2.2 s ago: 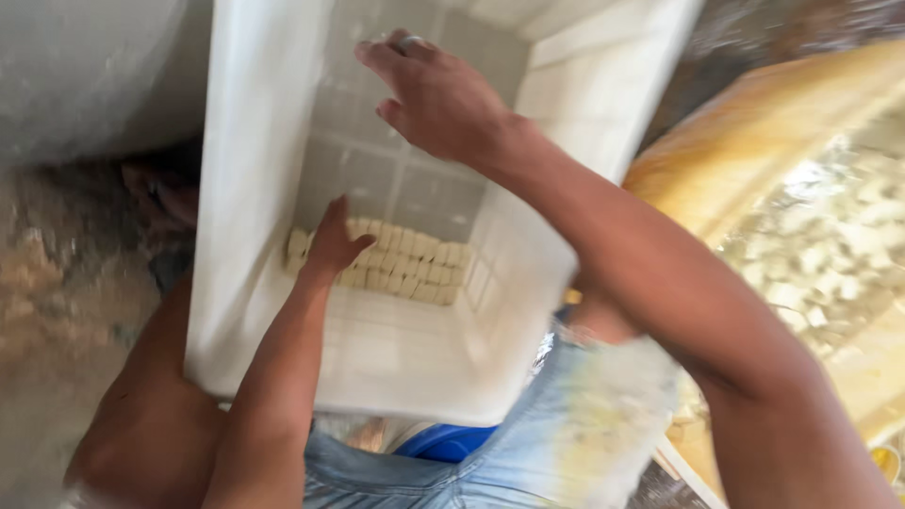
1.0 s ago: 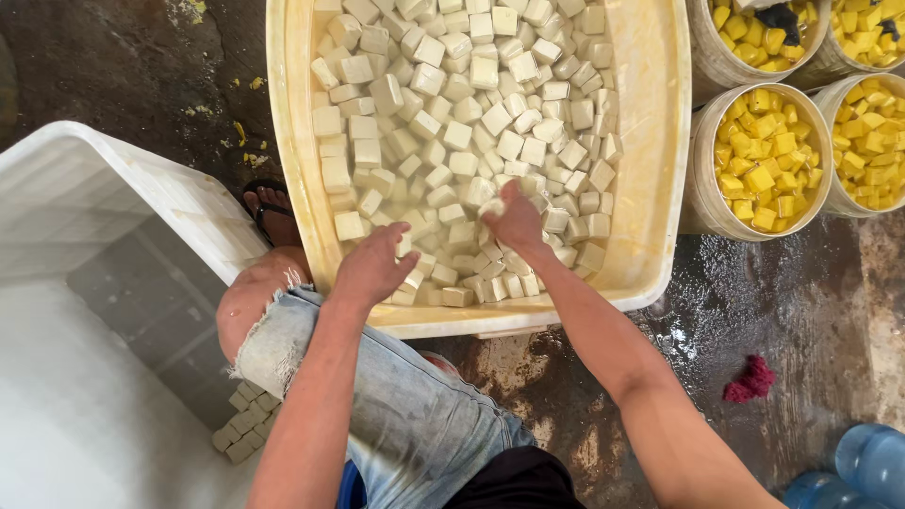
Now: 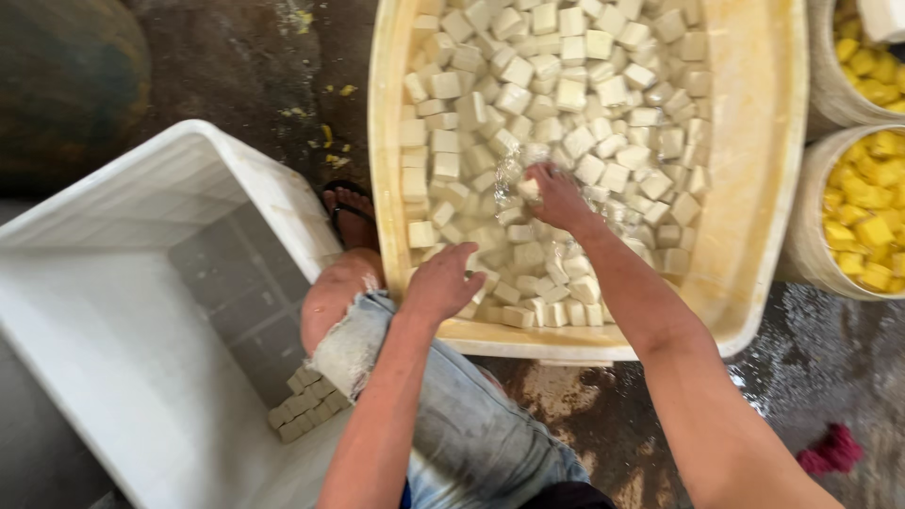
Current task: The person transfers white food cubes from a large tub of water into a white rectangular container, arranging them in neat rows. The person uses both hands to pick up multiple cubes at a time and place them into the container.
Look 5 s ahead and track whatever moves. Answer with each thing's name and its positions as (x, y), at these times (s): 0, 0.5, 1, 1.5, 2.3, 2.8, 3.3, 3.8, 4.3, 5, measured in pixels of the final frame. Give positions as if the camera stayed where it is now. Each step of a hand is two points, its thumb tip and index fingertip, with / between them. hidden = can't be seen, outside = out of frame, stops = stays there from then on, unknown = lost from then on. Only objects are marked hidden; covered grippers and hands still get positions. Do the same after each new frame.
handful of white tofu cubes: (530, 187) (536, 163) (223, 267) (263, 393) (305, 393) (276, 396) stops
left hand: (483, 275)/(473, 245) (414, 267)/(412, 240) (158, 418)/(128, 428) (184, 435)/(202, 431) (183, 441)/(209, 438) (182, 438)/(225, 437) (144, 432)/(184, 433) (152, 427)/(173, 426) (166, 416)/(175, 412) (307, 343)/(273, 355)
right hand: (524, 206)/(524, 172) (527, 157)/(550, 134) (255, 261)/(232, 200) (289, 393)/(264, 379) (325, 387)/(304, 388) (290, 380)/(264, 383) (468, 119)/(476, 73) (509, 261)/(504, 236) (485, 232)/(487, 217) (197, 244)/(192, 231)

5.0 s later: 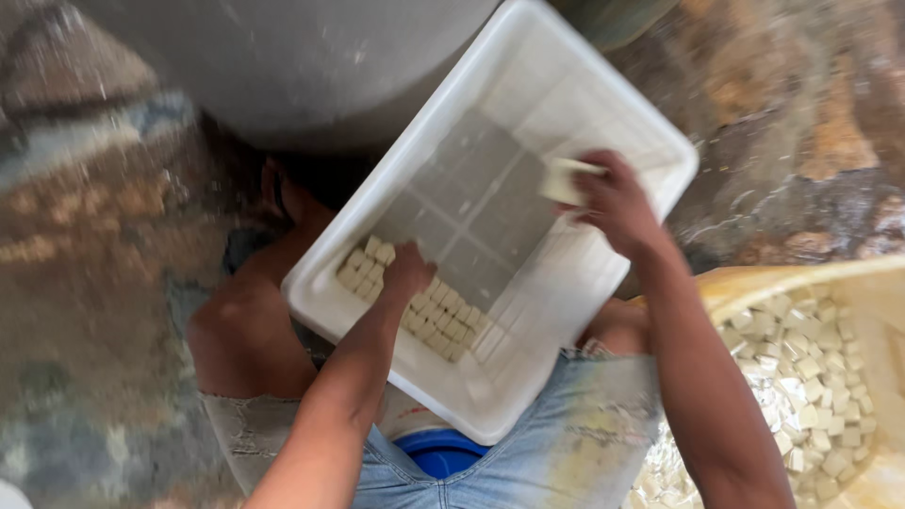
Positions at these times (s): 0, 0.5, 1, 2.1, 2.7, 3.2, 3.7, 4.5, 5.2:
handful of white tofu cubes: (568, 181) (403, 250) hidden hidden hidden hidden hidden hidden hidden
left hand: (438, 259)/(408, 229) (411, 259)/(384, 244) (424, 275)/(396, 266) (400, 277)/(388, 272) (512, 215)/(499, 192) (650, 465)/(658, 436) (561, 416)/(598, 412) (554, 407)/(563, 401) (551, 428)/(573, 401)
right hand: (583, 178)/(582, 165) (387, 234)/(388, 225) (366, 249)/(368, 240) (532, 213)/(532, 197) (583, 422)/(613, 404) (645, 448)/(651, 449) (665, 453)/(682, 459) (674, 460)/(699, 464) (669, 452)/(701, 448)

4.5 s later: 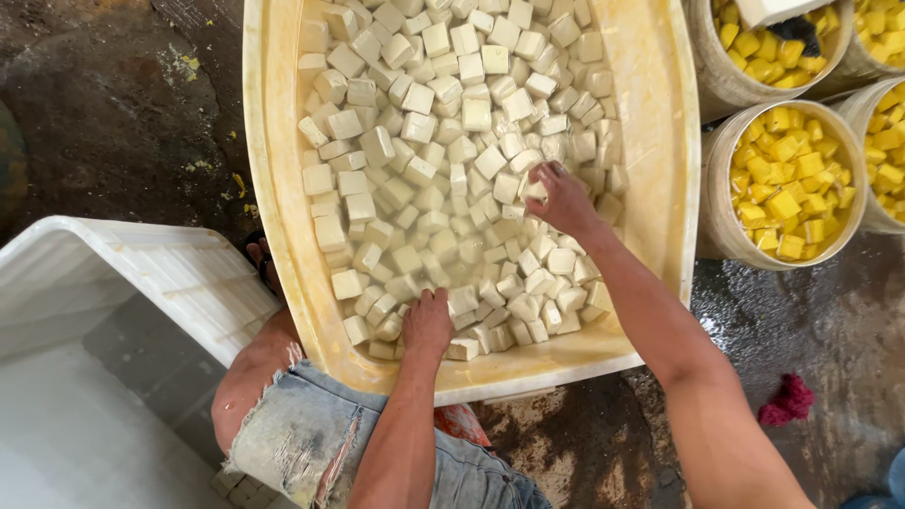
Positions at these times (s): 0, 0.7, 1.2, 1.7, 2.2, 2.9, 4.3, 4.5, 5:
handful of white tofu cubes: (534, 188) (520, 183) (499, 202) (516, 184) (352, 175) (240, 406) (316, 380) (320, 377) (310, 385)
handful of white tofu cubes: hidden (461, 304) (464, 305) (462, 312) (392, 283) (189, 457) (281, 398) (289, 395) (282, 400)
left hand: (442, 314)/(442, 298) (465, 317)/(450, 279) (451, 336)/(460, 288) (449, 311)/(465, 291) (421, 272)/(409, 244) (239, 407)/(214, 413) (317, 385)/(317, 373) (333, 386)/(325, 359) (322, 389)/(323, 374)
right hand: (528, 199)/(535, 177) (514, 208)/(518, 173) (504, 228)/(495, 189) (514, 186)/(529, 147) (386, 135)/(354, 139) (294, 384)/(255, 379) (349, 374)/(336, 361) (347, 374)/(341, 359) (340, 377)/(327, 372)

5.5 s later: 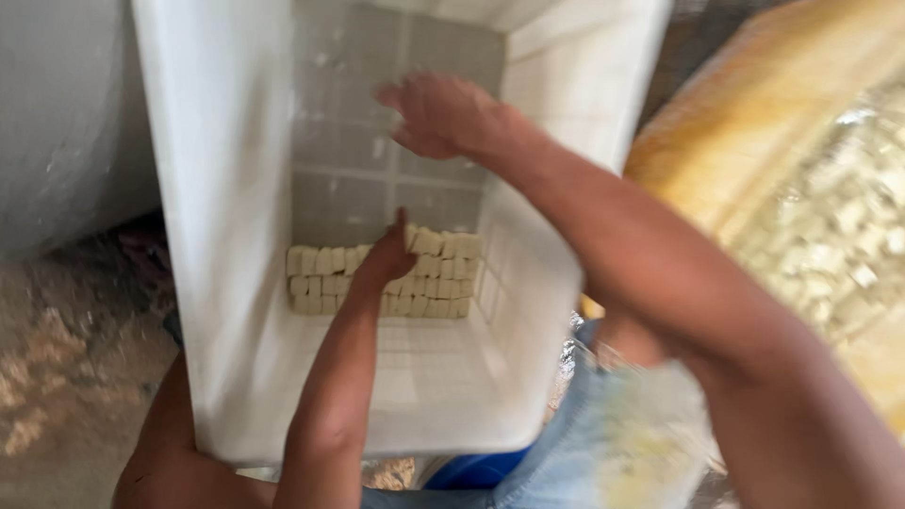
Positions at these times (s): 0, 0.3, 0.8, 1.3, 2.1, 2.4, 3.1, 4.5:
handful of white tofu cubes: hidden hidden hidden (769, 281) (741, 265) (745, 263) (729, 251) (367, 224)
handful of white tofu cubes: hidden hidden hidden hidden hidden hidden (681, 293) (314, 278)
left hand: (417, 254)/(400, 206) (416, 205)/(396, 171) (708, 310)/(730, 280) (578, 266)/(583, 255) (580, 274)/(591, 263) (586, 277)/(599, 266) (637, 281)/(626, 257) (340, 242)/(318, 232)
right hand: (391, 133)/(379, 87) (780, 223)/(786, 188) (628, 320)/(643, 301) (734, 271)/(766, 270) (704, 252)/(747, 249) (719, 250)/(739, 253) (691, 243)/(743, 239) (379, 241)/(353, 187)

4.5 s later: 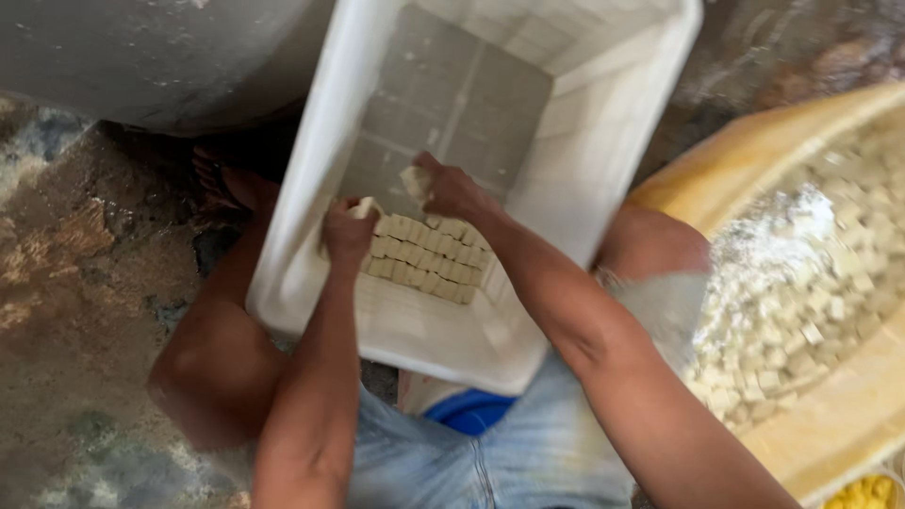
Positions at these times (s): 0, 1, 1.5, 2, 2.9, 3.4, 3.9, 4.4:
handful of white tofu cubes: (417, 182) (409, 216) (390, 211) (396, 216) (421, 215) (421, 215) hidden hidden
handful of white tofu cubes: (365, 211) (386, 202) (375, 199) (379, 207) (387, 204) (387, 204) hidden hidden
left hand: (378, 205)/(361, 194) (381, 224)/(388, 207) (374, 220)/(373, 199) (378, 231)/(383, 215) (372, 222)/(367, 183) (416, 227)/(394, 200) (549, 159)/(538, 126) (491, 199)/(489, 174)
right hand: (417, 207)/(408, 157) (424, 236)/(417, 213) (383, 224)/(383, 203) (391, 231)/(384, 206) (431, 130)/(424, 107) (615, 289)/(644, 263) (592, 280)/(624, 259) (612, 268)/(633, 250)

